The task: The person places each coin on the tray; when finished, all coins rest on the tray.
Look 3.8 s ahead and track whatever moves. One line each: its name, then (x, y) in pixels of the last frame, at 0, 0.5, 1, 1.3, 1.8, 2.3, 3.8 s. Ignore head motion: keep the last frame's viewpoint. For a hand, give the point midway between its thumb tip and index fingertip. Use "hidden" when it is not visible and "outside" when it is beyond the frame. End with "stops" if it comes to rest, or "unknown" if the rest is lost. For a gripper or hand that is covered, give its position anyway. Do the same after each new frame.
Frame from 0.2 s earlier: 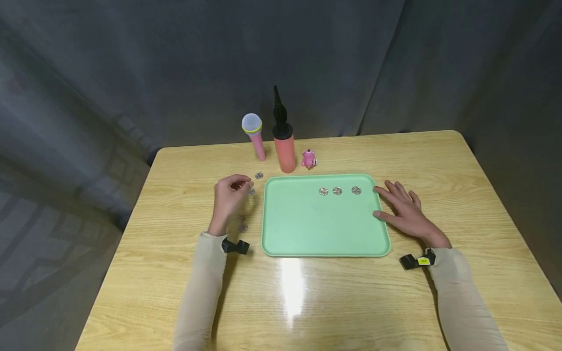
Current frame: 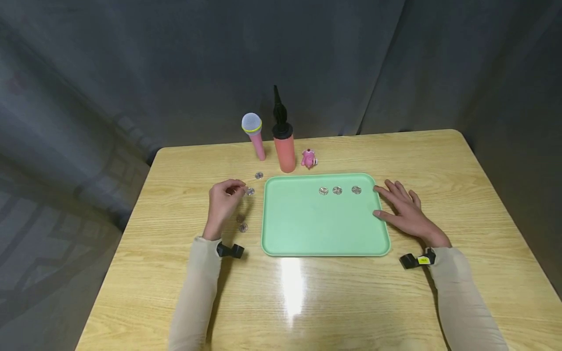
silver coin: (241, 218) (241, 218) (241, 218) (242, 218) (242, 218) (240, 218) (239, 205)
left hand: (247, 188) (240, 204) (240, 216) (242, 218) (242, 219) (242, 218) (235, 204)

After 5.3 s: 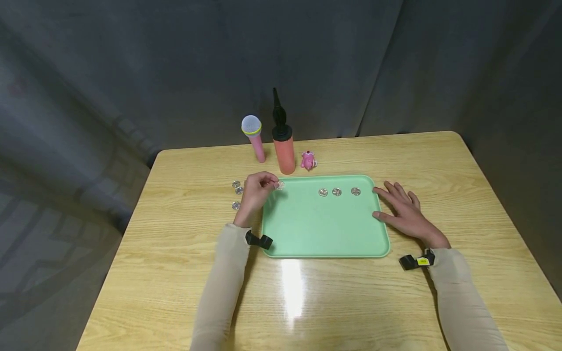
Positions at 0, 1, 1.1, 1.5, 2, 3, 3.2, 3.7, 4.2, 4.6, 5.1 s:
silver coin: (279, 186) (300, 190) (301, 190) (304, 191) stops
left hand: (280, 183) (301, 187) (302, 187) (305, 188) (308, 191) (305, 186) (304, 184) (297, 181) (281, 186) (264, 193) (247, 205)

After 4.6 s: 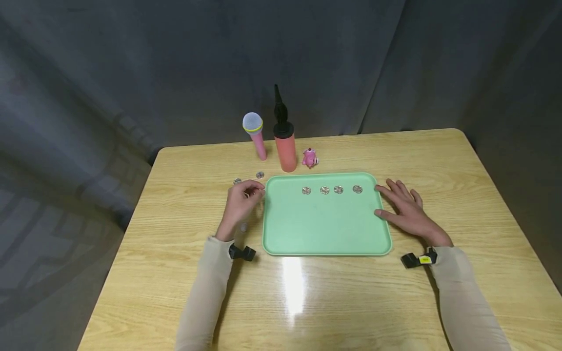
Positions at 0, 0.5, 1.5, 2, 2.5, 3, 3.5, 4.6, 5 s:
silver coin: (244, 227) (244, 227) (244, 227) (244, 226) (244, 226) (243, 226) (245, 225) (243, 208) (253, 200)
left hand: (265, 191) (248, 203) (247, 224) (247, 227) (247, 228) (246, 228) (244, 225) (242, 207) (252, 198)

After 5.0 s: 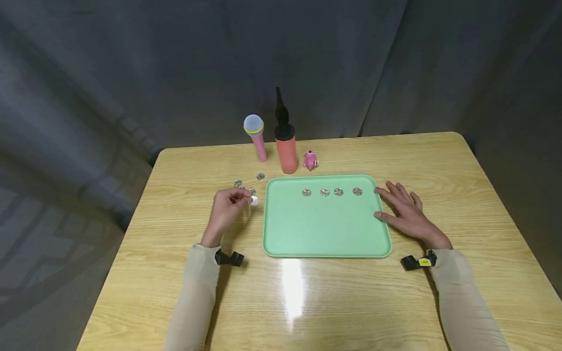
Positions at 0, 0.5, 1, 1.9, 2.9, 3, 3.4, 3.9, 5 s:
silver coin: (254, 201) (265, 195) (276, 191) (289, 190) stops
left hand: (253, 199) (264, 192) (276, 189) (290, 188) (291, 190) (291, 190) (293, 192) (295, 192) (252, 183)

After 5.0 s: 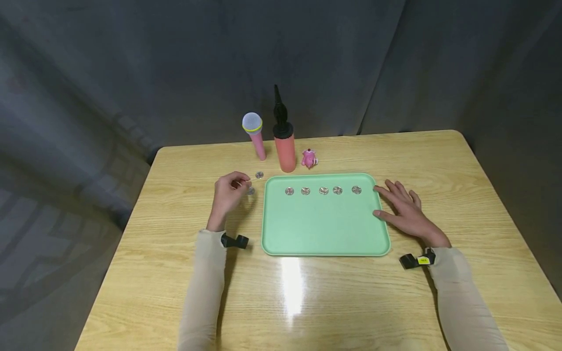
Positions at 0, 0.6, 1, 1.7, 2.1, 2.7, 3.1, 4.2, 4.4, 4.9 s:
silver coin: (236, 202) (236, 202) (236, 202) (236, 203) (237, 202) (236, 202) (237, 202) (266, 198) (277, 198) (305, 199)
left hand: (250, 181) (234, 192) (237, 200) (239, 202) (239, 203) (238, 203) (238, 202) (267, 196) (279, 195) (306, 195)

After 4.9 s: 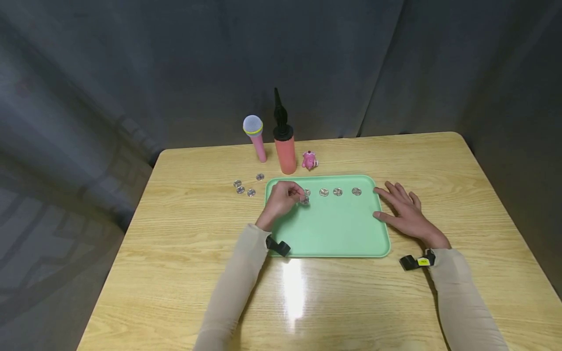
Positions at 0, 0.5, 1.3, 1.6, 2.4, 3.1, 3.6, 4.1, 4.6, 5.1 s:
silver coin: (305, 201) (327, 202) (352, 200) (359, 202) (364, 206) stops
left hand: (306, 196) (330, 199) (355, 198) (364, 199) (370, 205) (368, 197) (342, 187) (309, 185) (270, 176) (260, 172)

